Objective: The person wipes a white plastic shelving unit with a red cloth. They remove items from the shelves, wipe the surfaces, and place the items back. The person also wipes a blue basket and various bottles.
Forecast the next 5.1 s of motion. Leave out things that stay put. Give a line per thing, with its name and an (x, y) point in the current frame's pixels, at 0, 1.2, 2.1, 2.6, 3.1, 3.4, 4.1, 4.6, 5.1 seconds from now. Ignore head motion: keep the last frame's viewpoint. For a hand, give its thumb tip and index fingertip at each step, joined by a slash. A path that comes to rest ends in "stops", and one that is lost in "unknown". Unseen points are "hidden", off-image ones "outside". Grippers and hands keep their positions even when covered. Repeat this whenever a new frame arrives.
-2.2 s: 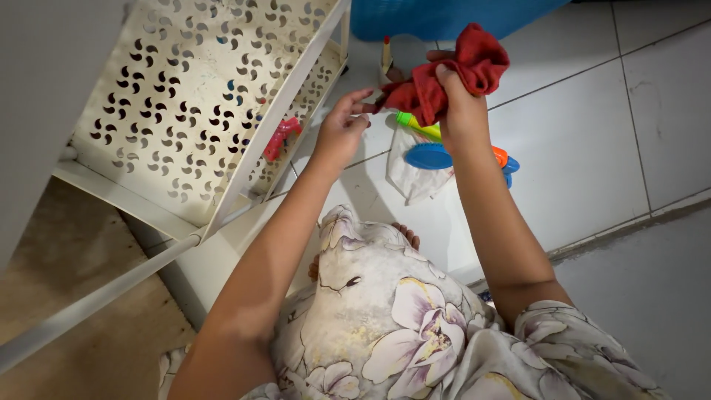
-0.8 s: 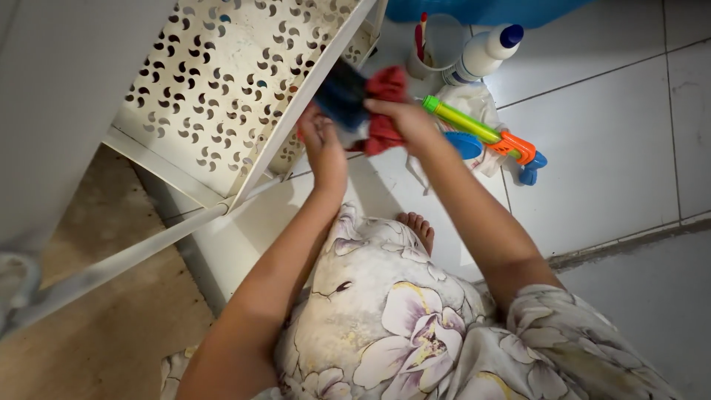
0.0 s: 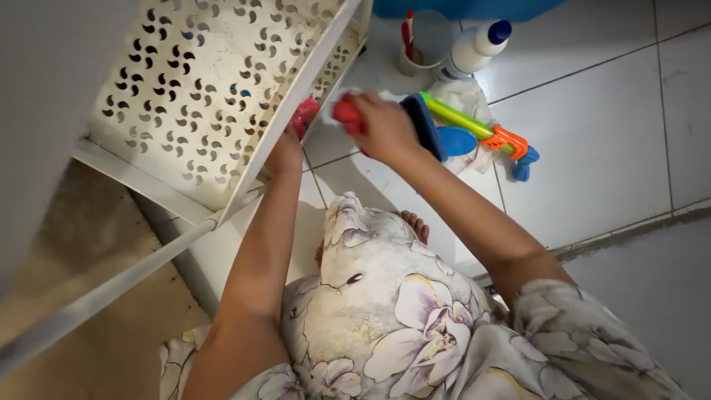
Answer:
red cloth: (348, 112) (434, 142) (413, 60) (266, 29) hidden hidden hidden hidden hidden
white plastic shelving unit: (206, 106) (206, 106) (206, 106) (206, 106) (144, 70) (165, 88) (184, 70) (175, 64) (175, 66)
dark blue scrub sponge: (423, 124) (372, 148) stops
small pink plastic item: (304, 113) (411, 151) (406, 146) stops
left hand: (289, 125)/(278, 122) (365, 186)/(368, 165) (379, 118)/(383, 98) (256, 143)/(252, 98) (157, 159)/(156, 150) (183, 141)/(181, 134) (184, 139)/(182, 132) (186, 134)/(182, 127) (181, 127)/(178, 119)
right hand: (351, 132)/(353, 103) (425, 156)/(438, 125) (410, 83)/(425, 22) outside (201, 10)/(194, 1) (213, 35)/(205, 27) (178, 91)/(171, 78) (155, 130)/(144, 116) (190, 123)/(179, 103)

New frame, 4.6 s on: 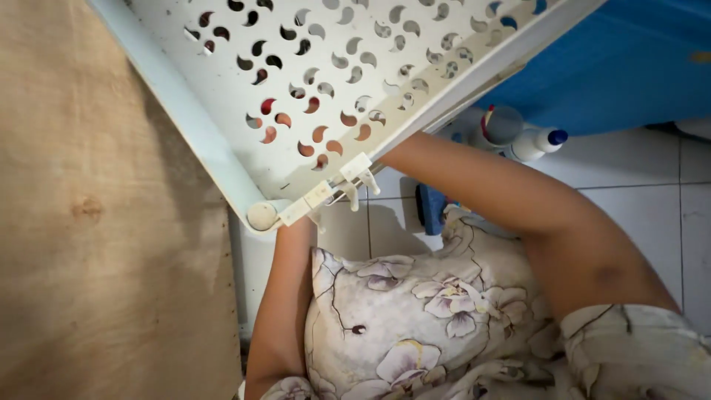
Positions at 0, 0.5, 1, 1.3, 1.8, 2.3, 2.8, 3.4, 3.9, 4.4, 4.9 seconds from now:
red cloth: hidden hidden hidden hidden (341, 169) hidden hidden hidden hidden (533, 70) (400, 171)
white plastic shelving unit: (322, 94) (322, 96) (322, 82) (323, 82) (326, 76) (327, 80) (333, 77) (325, 74) (330, 74) (331, 84) (348, 95)
left hand: (305, 151)/(302, 144) (305, 144)/(302, 136) (304, 140)/(302, 133) (304, 141)/(302, 133) (306, 136)/(304, 129) (289, 157)/(287, 150) (303, 146)/(304, 140) (293, 131)/(292, 126) (293, 121)/(290, 115) (289, 114)/(286, 109) (265, 153)/(258, 140)
right hand: (310, 145)/(299, 130) (334, 146)/(325, 127) (341, 101)/(338, 82) (356, 85)/(353, 67) (349, 137)/(344, 122) (321, 158)/(317, 143) (450, 47)/(460, 43) (388, 56)/(391, 34) (404, 47)/(406, 12) (459, 91)/(466, 52) (418, 185)/(409, 169)

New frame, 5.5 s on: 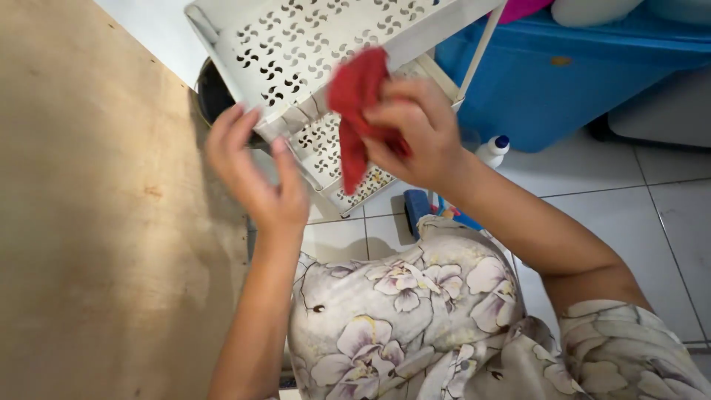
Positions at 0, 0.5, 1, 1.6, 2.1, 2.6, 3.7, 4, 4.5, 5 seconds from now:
red cloth: (360, 106) (412, 37) (449, 29) (475, 33) outside (286, 82) (265, 61) (305, 90) (255, 8) outside
white plastic shelving unit: (339, 111) (361, 100) (361, 91) (365, 96) (362, 95) (370, 94) (366, 90) (363, 96) stops
left hand: (277, 140)/(255, 112) (306, 99)/(307, 76) (312, 92)/(309, 89) (339, 82)/(328, 86) (316, 84)/(300, 64) (255, 92)/(220, 41) (228, 63)/(221, 40) (217, 58)/(217, 40) (256, 88)/(223, 42) (256, 96)/(213, 37)
right hand: (364, 134)/(372, 112) (410, 33)/(404, 12) (444, 31)/outside (477, 35)/outside outside (321, 84)/(297, 92) (243, 39)/(243, 41) (299, 75)/(282, 88) (257, 4)/outside outside

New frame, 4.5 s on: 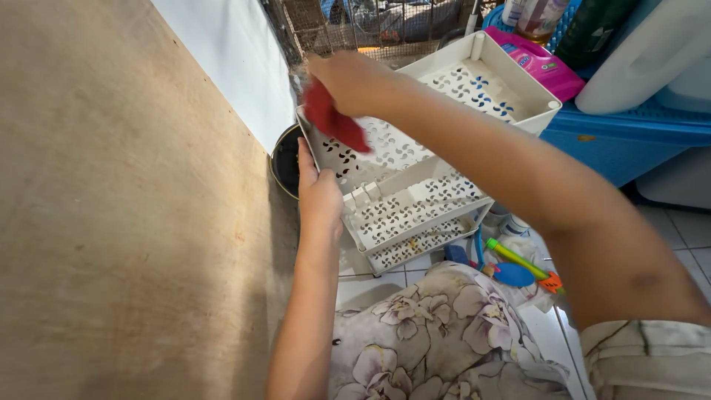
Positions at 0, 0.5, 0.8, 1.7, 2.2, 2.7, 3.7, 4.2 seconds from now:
red cloth: (330, 117) (360, 100) (373, 95) (461, 69) (456, 96) (382, 158) (459, 82) (351, 197)
white plastic shelving unit: (413, 172) (412, 172) (409, 170) (420, 165) (421, 169) (427, 164) (430, 168) (447, 153)
left hand: (328, 171)/(304, 139) (329, 177)/(300, 137) (328, 178)/(303, 136) (332, 169)/(310, 125) (329, 170)/(306, 126) (323, 153)/(309, 126) (330, 163)/(309, 122) (333, 129)/(357, 114)
right hand: (332, 114)/(315, 93) (367, 97)/(368, 91) (382, 101)/(373, 90) (476, 66)/(458, 31) (470, 96)/(456, 73) (379, 167)/(378, 156) (479, 89)/(474, 79) (393, 194)/(373, 168)

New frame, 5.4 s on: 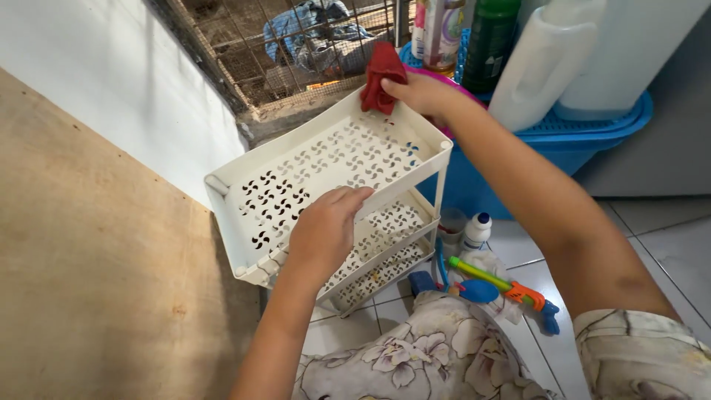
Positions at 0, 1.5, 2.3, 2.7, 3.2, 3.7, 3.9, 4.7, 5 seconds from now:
red cloth: (382, 80) (200, 213) (227, 166) (241, 183) (264, 257) (369, 260) (378, 268) (413, 236) (454, 215)
white plastic shelving unit: (344, 206) (307, 229) (307, 229) (307, 229) (343, 199) (339, 213) (346, 215) (340, 214) (335, 217)
left hand: (352, 207)/(369, 191) (156, 242)/(201, 205) (166, 265)/(219, 232) (168, 263)/(227, 222) (241, 214)/(225, 188) (348, 302)/(352, 293) (360, 284)/(363, 262) (390, 242)/(388, 239) (380, 259)/(385, 250)
right hand: (385, 84)/(385, 87) (211, 212)/(217, 203) (228, 226)/(235, 208) (242, 239)/(240, 229) (283, 306)/(279, 296) (376, 289)/(367, 279) (368, 305)/(356, 303) (413, 237)/(417, 228) (442, 214)/(452, 201)

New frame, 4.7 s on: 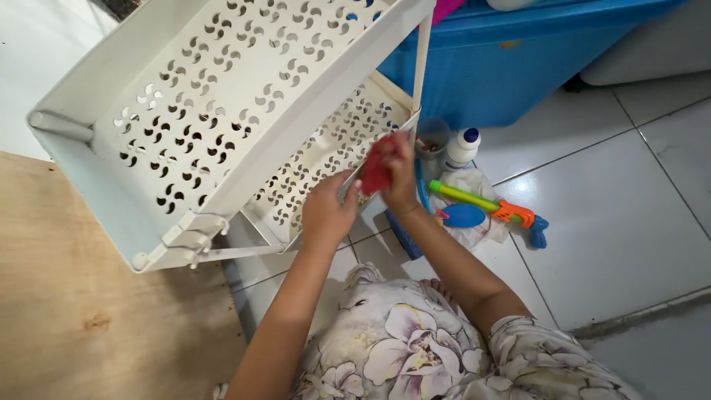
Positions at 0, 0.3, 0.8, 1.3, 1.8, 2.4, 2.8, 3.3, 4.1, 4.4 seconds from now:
red cloth: (380, 164) (430, 136) (426, 198) (408, 220) (368, 208) (409, 146) (389, 146) (369, 196) (344, 224) (321, 194)
white plastic shelving unit: (283, 150) (278, 152) (275, 167) (293, 137) (316, 112) (309, 119) (292, 135) (286, 135) (220, 165) (220, 157)
left hand: (350, 181)/(349, 175) (339, 203)/(345, 192) (316, 235)/(329, 222) (297, 203)/(308, 193) (297, 173)/(307, 159) (341, 206)/(340, 200) (308, 208)/(306, 200) (263, 208)/(263, 194) (315, 240)/(306, 220) (315, 233)/(311, 218)
right hand: (381, 165)/(385, 155) (415, 136)/(428, 117) (410, 187)/(417, 176) (394, 199)/(407, 194) (358, 192)/(372, 185) (401, 138)/(412, 117) (383, 126)/(388, 106) (361, 173)/(369, 154) (335, 213)/(336, 184) (307, 188)/(309, 156)

